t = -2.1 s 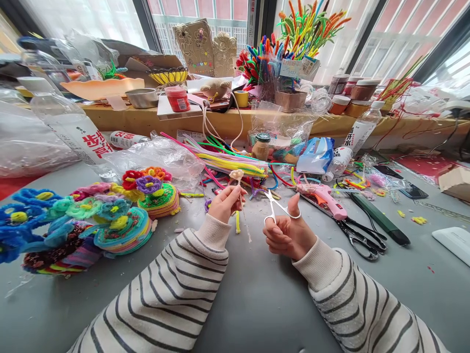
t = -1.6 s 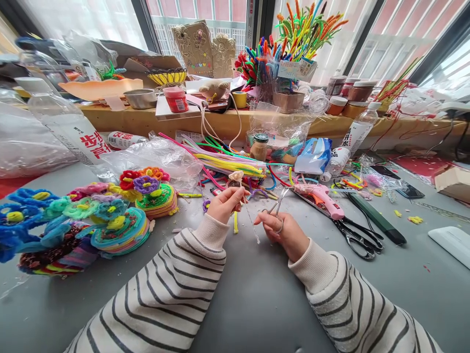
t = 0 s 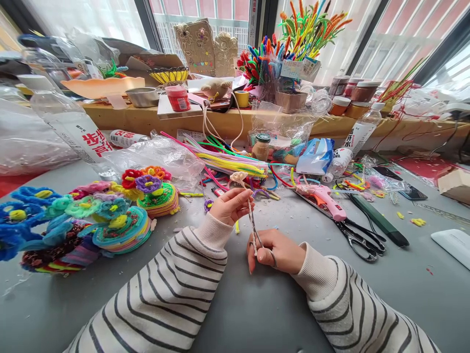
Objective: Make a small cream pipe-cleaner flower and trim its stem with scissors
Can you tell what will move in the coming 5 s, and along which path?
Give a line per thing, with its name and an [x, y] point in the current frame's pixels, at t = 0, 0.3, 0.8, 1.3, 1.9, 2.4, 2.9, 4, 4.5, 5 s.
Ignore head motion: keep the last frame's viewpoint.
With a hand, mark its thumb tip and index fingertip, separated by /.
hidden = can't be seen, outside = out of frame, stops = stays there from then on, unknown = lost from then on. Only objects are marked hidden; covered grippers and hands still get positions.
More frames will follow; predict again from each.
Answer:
cream pipe-cleaner flower: [239, 178] [239, 180] [233, 177] [237, 179] [243, 181] [241, 182] [245, 184] [243, 183] [248, 183] [243, 183]
left hand: [253, 192]/[249, 193] [253, 193]/[249, 193] [248, 190]/[244, 190] [251, 192]/[248, 192] [256, 198]/[251, 198] [253, 196]/[250, 197] [258, 200]/[249, 202] [257, 198]/[249, 201] [258, 200]/[251, 202] [256, 197]/[247, 199]
right hand: [257, 253]/[250, 274] [257, 251]/[252, 275] [250, 245]/[265, 270] [265, 251]/[249, 273] [261, 253]/[258, 279] [263, 251]/[260, 277] [265, 251]/[259, 274] [261, 249]/[258, 275] [259, 256]/[258, 275] [256, 248]/[259, 273]

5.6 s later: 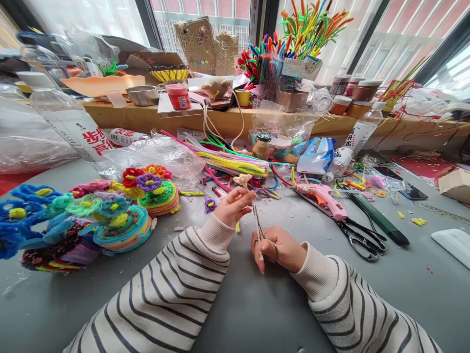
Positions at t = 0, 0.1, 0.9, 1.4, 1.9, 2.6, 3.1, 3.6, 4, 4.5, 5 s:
cream pipe-cleaner flower: [243, 181] [243, 181] [241, 181] [242, 182] [237, 182] [250, 190] [247, 187] [243, 183] [243, 184] [247, 185] [253, 189]
small silver scissors: [259, 229] [259, 229] [263, 224] [275, 218] [283, 214] [260, 231] [259, 229] [269, 220] [275, 219] [261, 228] [258, 233]
left hand: [256, 195]/[248, 197] [256, 194]/[248, 197] [254, 193]/[247, 196] [255, 195]/[250, 197] [246, 185]/[244, 188] [258, 197]/[256, 199] [256, 194]/[254, 195] [251, 189]/[249, 194] [250, 188]/[248, 193] [250, 189]/[249, 191] [258, 195]/[254, 201]
right hand: [259, 244]/[262, 275] [259, 243]/[263, 274] [259, 235]/[265, 266] [254, 228]/[254, 242] [258, 222]/[260, 236] [260, 251]/[259, 273] [254, 248]/[262, 272] [252, 235]/[257, 256] [251, 233]/[249, 241] [264, 245]/[251, 267] [263, 254]/[253, 276]

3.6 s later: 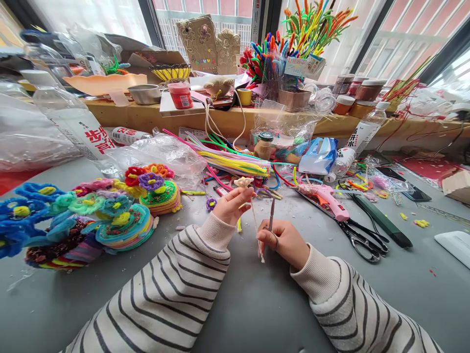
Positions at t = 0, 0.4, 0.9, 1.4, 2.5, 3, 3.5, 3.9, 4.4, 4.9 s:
cream pipe-cleaner flower: [245, 183] [245, 184] [248, 185] [255, 190] [253, 188] [249, 187] [254, 189] [256, 191] [255, 190] [253, 188]
small silver scissors: [271, 221] [277, 219] [263, 229] [260, 233] [259, 231] [261, 228] [260, 233] [261, 231] [259, 230] [262, 228]
left hand: [253, 189]/[250, 194] [252, 188]/[250, 193] [252, 189]/[251, 191] [260, 195]/[256, 201] [259, 193]/[252, 200] [256, 192]/[250, 196] [258, 194]/[255, 198] [262, 196]/[259, 200] [259, 195]/[254, 201] [258, 192]/[254, 196]
right hand: [254, 235]/[259, 256] [253, 233]/[251, 242] [266, 246]/[252, 267] [265, 255]/[254, 276] [254, 248]/[262, 276] [255, 243]/[265, 273] [262, 252]/[253, 273] [260, 249]/[260, 277] [255, 247]/[265, 278] [261, 246]/[262, 276]

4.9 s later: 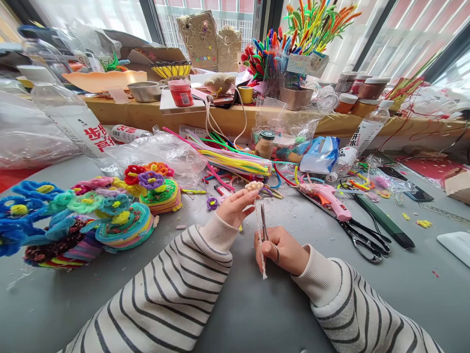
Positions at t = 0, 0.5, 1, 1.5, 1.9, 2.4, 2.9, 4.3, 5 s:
cream pipe-cleaner flower: [254, 187] [260, 191] [259, 190] [251, 184] [239, 184] [243, 182] [257, 178] [241, 172] [238, 171]
small silver scissors: [264, 227] [262, 231] [261, 228] [270, 219] [283, 212] [280, 218] [280, 213] [257, 238] [257, 234]
left hand: [259, 192]/[255, 196] [265, 198]/[258, 204] [263, 196]/[256, 203] [256, 189]/[253, 193] [246, 184]/[245, 187] [251, 185]/[246, 189] [263, 197]/[263, 199] [249, 185]/[248, 193] [249, 185]/[248, 191]
right hand: [262, 246]/[263, 276] [259, 248]/[258, 271] [256, 246]/[266, 273] [261, 231]/[270, 265] [299, 194]/[289, 249] [254, 228]/[259, 234] [273, 218]/[256, 248] [271, 263]/[253, 283] [260, 253]/[261, 276]

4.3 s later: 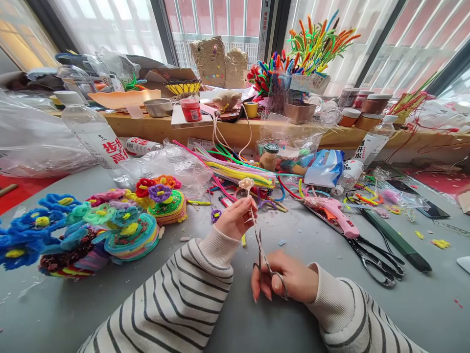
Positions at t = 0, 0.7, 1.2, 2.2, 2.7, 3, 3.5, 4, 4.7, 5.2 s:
cream pipe-cleaner flower: [247, 186] [244, 186] [239, 185] [255, 193] [249, 190] [247, 189] [243, 188] [246, 188] [240, 186] [235, 187]
small silver scissors: [261, 255] [261, 250] [261, 253] [266, 253] [263, 249] [263, 248] [263, 246] [264, 247] [266, 243] [299, 222]
left hand: [254, 200]/[253, 207] [254, 200]/[253, 205] [249, 197]/[249, 201] [263, 209]/[263, 215] [260, 206]/[259, 210] [259, 205]/[259, 209] [257, 203]/[257, 207] [258, 204]/[257, 207] [254, 200]/[254, 201] [252, 197]/[250, 201]
right hand: [276, 283]/[257, 304] [264, 272]/[266, 296] [256, 267]/[269, 292] [282, 281]/[266, 306] [272, 271]/[268, 299] [273, 269]/[267, 299] [268, 263]/[268, 293] [275, 262]/[266, 294] [263, 255]/[275, 285] [296, 227]/[276, 249]

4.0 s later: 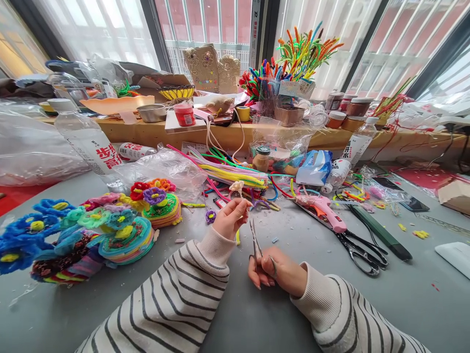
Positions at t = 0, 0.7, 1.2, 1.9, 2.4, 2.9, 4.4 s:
cream pipe-cleaner flower: [237, 188] [232, 187] [227, 187] [233, 181] [233, 175] [234, 176] [230, 178]
small silver scissors: [256, 243] [257, 240] [288, 218] [274, 229] [256, 248] stops
left hand: [249, 203]/[249, 206] [245, 199]/[246, 201] [243, 197]/[241, 201] [254, 206]/[252, 207] [248, 200]/[243, 199] stops
right hand: [265, 256]/[259, 289] [254, 251]/[267, 280] [285, 223]/[267, 246] [265, 233]/[253, 255] [263, 269]/[252, 295] [260, 274]/[254, 299] [262, 272]/[260, 297]

